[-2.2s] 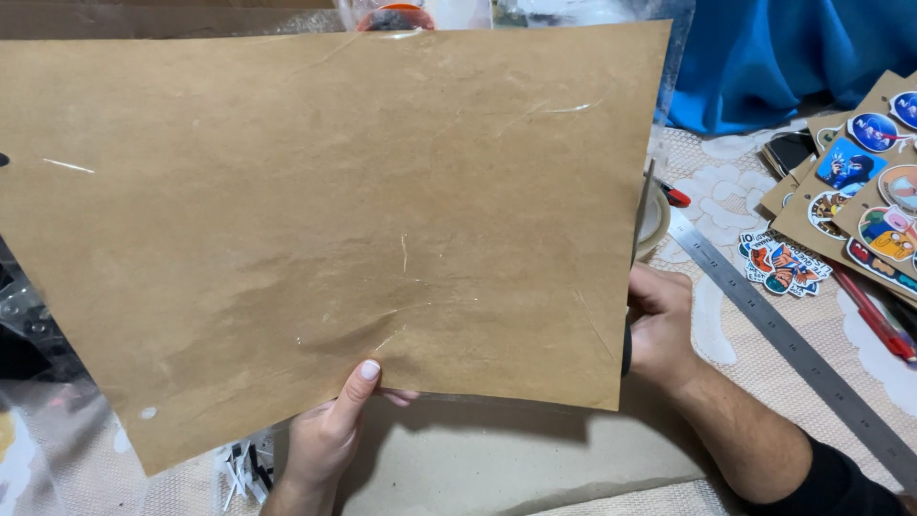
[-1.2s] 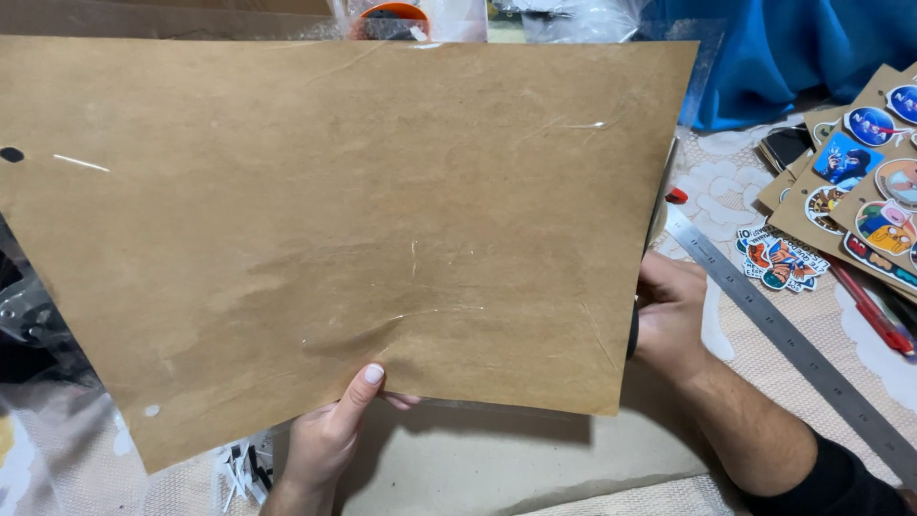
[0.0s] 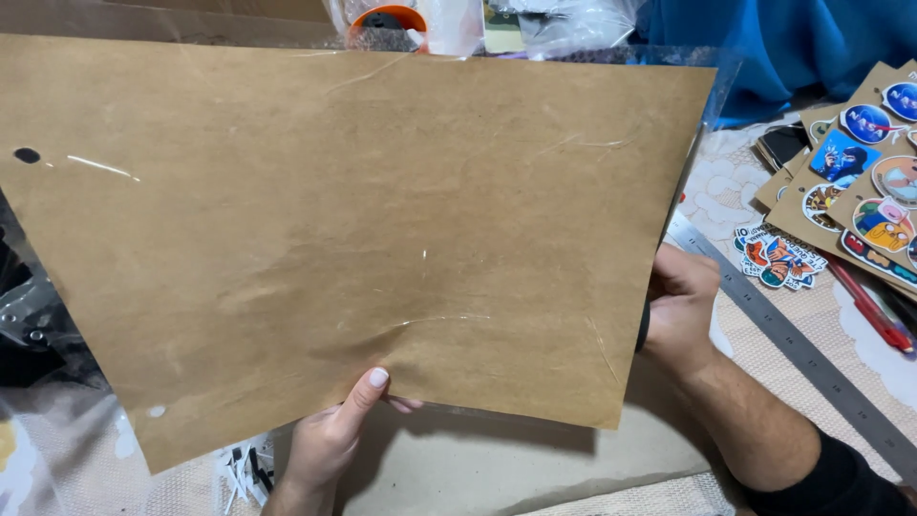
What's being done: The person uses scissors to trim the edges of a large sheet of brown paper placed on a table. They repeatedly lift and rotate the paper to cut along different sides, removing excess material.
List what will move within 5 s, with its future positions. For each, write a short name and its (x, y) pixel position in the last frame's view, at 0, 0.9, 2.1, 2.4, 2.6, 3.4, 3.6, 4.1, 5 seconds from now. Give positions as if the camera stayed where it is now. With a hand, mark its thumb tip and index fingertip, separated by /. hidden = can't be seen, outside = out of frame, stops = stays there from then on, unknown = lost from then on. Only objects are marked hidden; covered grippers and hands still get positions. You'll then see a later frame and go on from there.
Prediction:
tape-covered brown paper sheet: (361, 236) (361, 234) (371, 238) (375, 241) (373, 240) (380, 246) (389, 248) (391, 253) (394, 311)
black-handled scissors: (661, 247) (659, 256) (676, 251) (683, 248) (687, 243) (756, 107) (764, 116) (705, 211) (535, 279)
left hand: (382, 372)/(409, 397) (384, 375)/(412, 403) (389, 378)/(416, 410) (389, 379)/(416, 410) (389, 379)/(416, 413) (394, 379)/(417, 415) (394, 379)/(414, 401) (388, 356)/(407, 381) (411, 476)/(413, 494)
right hand: (593, 281)/(632, 295) (588, 280)/(615, 282) (606, 264)/(642, 287) (609, 268)/(653, 288) (612, 267)/(656, 283) (629, 247)/(661, 270) (645, 230)/(662, 247) (651, 215)/(657, 228) (539, 307)/(542, 303)

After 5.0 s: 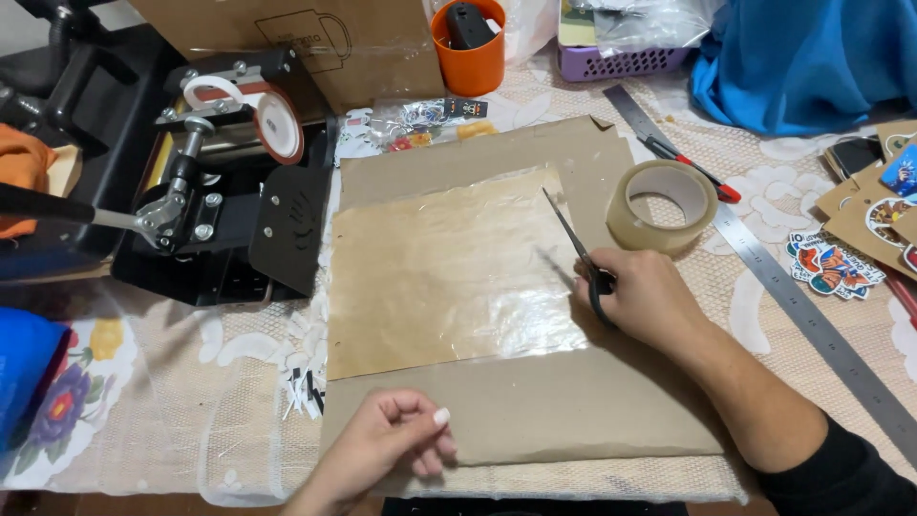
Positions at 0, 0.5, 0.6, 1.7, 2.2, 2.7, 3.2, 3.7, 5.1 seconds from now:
black-handled scissors: (583, 258) (564, 280) (564, 279) (913, 258) (884, 395) (866, 378) (813, 355) (843, 410) (598, 227)
left hand: (449, 411)/(449, 427) (499, 271)/(498, 255) (498, 269)/(499, 257) (805, 396)/(805, 399) (741, 436)/(744, 438) (720, 373)/(757, 325) (684, 370)/(708, 303) (641, 352)/(661, 300) (354, 357)/(322, 317)
right hand: (584, 284)/(587, 281) (585, 280)/(578, 262) (583, 276)/(574, 260) (813, 260)/(848, 242) (838, 405)/(843, 398) (807, 401)/(836, 403) (758, 382)/(790, 381) (838, 455)/(865, 461) (548, 243)/(573, 227)

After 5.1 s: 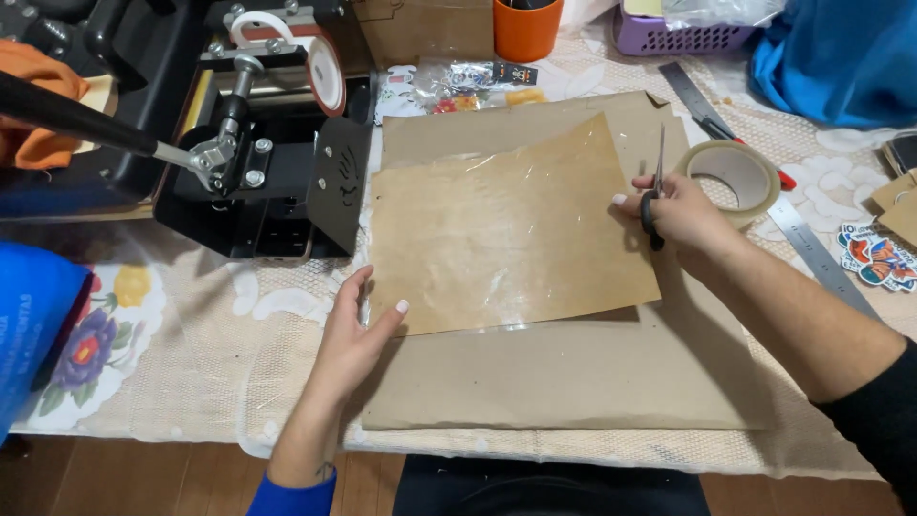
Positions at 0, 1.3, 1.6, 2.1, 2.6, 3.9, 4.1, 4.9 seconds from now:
tape-covered brown paper sheet: (504, 236) (521, 86) (538, 166) (533, 182) (540, 178) (404, 76) (386, 113) (387, 152)
black-handled scissors: (656, 193) (771, 279) (761, 199) (724, 167) (730, 182) (626, 240) (603, 275) (595, 310)
left hand: (408, 306)/(370, 266) (504, 274)/(479, 243) (444, 272)/(430, 266) (410, 271)/(410, 242) (437, 343)/(458, 313) (500, 237)/(516, 263) (488, 230)/(508, 266) (494, 244)/(515, 270)
right hand: (605, 206)/(627, 193) (713, 263)/(768, 256) (709, 211)/(733, 179) (659, 178)/(710, 157) (676, 175)/(721, 176) (581, 276)/(596, 235) (562, 314)/(582, 277) (560, 320)/(584, 321)

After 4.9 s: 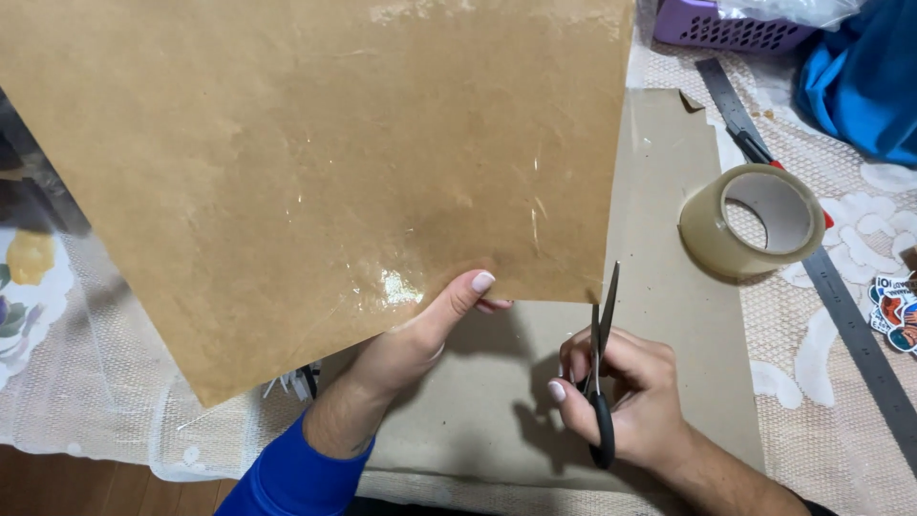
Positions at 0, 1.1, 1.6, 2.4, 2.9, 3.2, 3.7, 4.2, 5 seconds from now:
tape-covered brown paper sheet: (351, 143) (370, 141) (369, 138) (364, 132) (361, 131) (359, 130) (360, 128) (357, 127) (386, 133)
black-handled scissors: (598, 373) (603, 361) (604, 358) (603, 353) (603, 358) (604, 356) (604, 350) (602, 347) (613, 362)
left hand: (482, 276)/(505, 308) (494, 285)/(510, 317) (493, 286)/(513, 319) (495, 287)/(515, 318) (493, 285)/(517, 319) (494, 287)/(515, 320) (493, 287)/(512, 320) (492, 285)/(511, 318) (500, 301)/(517, 340)

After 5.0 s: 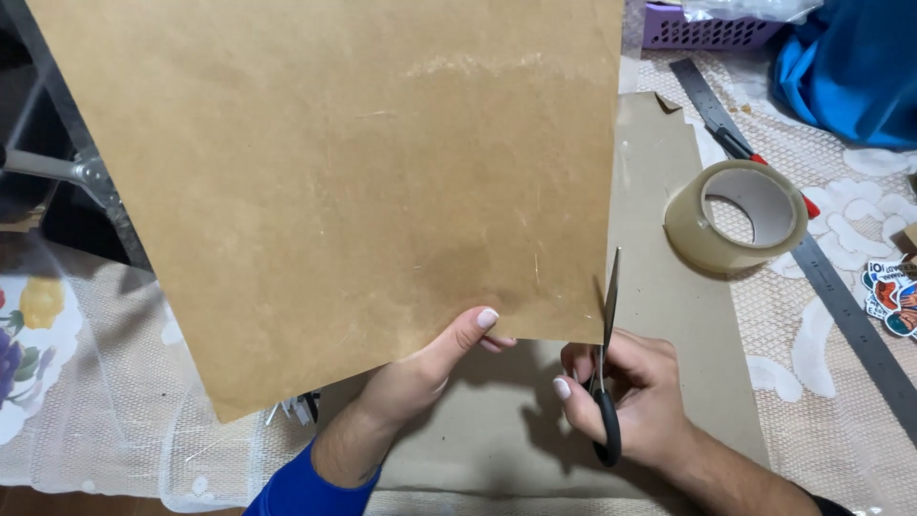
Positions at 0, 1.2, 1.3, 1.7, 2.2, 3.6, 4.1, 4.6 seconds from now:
tape-covered brown paper sheet: (365, 161) (384, 162) (383, 162) (388, 159) (401, 160) (403, 142) (406, 135) (411, 132)
black-handled scissors: (602, 365) (616, 346) (615, 346) (619, 345) (633, 332) (641, 323) (646, 330) (648, 321)
left hand: (486, 314)/(508, 351) (500, 331)/(513, 367) (501, 330)/(513, 366) (501, 334)/(515, 374) (507, 344)/(519, 387) (507, 355)/(520, 394) (508, 360)/(517, 401) (510, 361)/(518, 403)
right hand: (559, 378)/(588, 385) (575, 362)/(586, 368) (575, 364)/(583, 365) (581, 368)/(588, 363) (570, 360)/(604, 359) (572, 351)/(608, 353) (582, 347)/(628, 361) (581, 345)/(625, 354)

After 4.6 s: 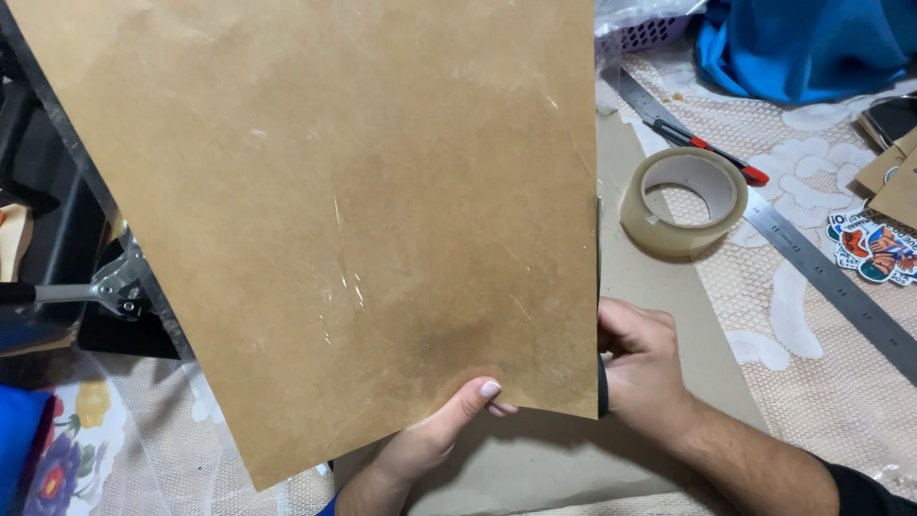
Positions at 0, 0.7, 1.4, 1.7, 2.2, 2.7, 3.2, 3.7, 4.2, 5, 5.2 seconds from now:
tape-covered brown paper sheet: (358, 195) (363, 194) (383, 194) (386, 194) (386, 188) (404, 172) (404, 176) (415, 179) (422, 178) (438, 185) (438, 184)
black-handled scissors: (600, 318) (599, 317) (619, 302) (622, 299) (622, 296) (630, 292) (625, 305) (642, 303) (640, 307) (659, 295) (661, 295)
left hand: (488, 380)/(506, 418) (489, 379)/(508, 415) (497, 389)/(511, 424) (497, 391)/(513, 425) (498, 392)/(513, 425) (501, 394)/(516, 427) (500, 391)/(514, 423) (500, 403)/(512, 438) (504, 405)/(514, 439) (508, 412)/(515, 443) (507, 412)/(516, 442)
right hand: (545, 352)/(585, 353) (538, 355)/(583, 353) (567, 331)/(597, 341) (568, 332)/(602, 342) (563, 335)/(601, 340) (560, 321)/(586, 311) (564, 313)/(593, 315) (575, 302)/(603, 310) (576, 301)/(595, 292) (591, 287)/(610, 280) (591, 286)/(608, 274)

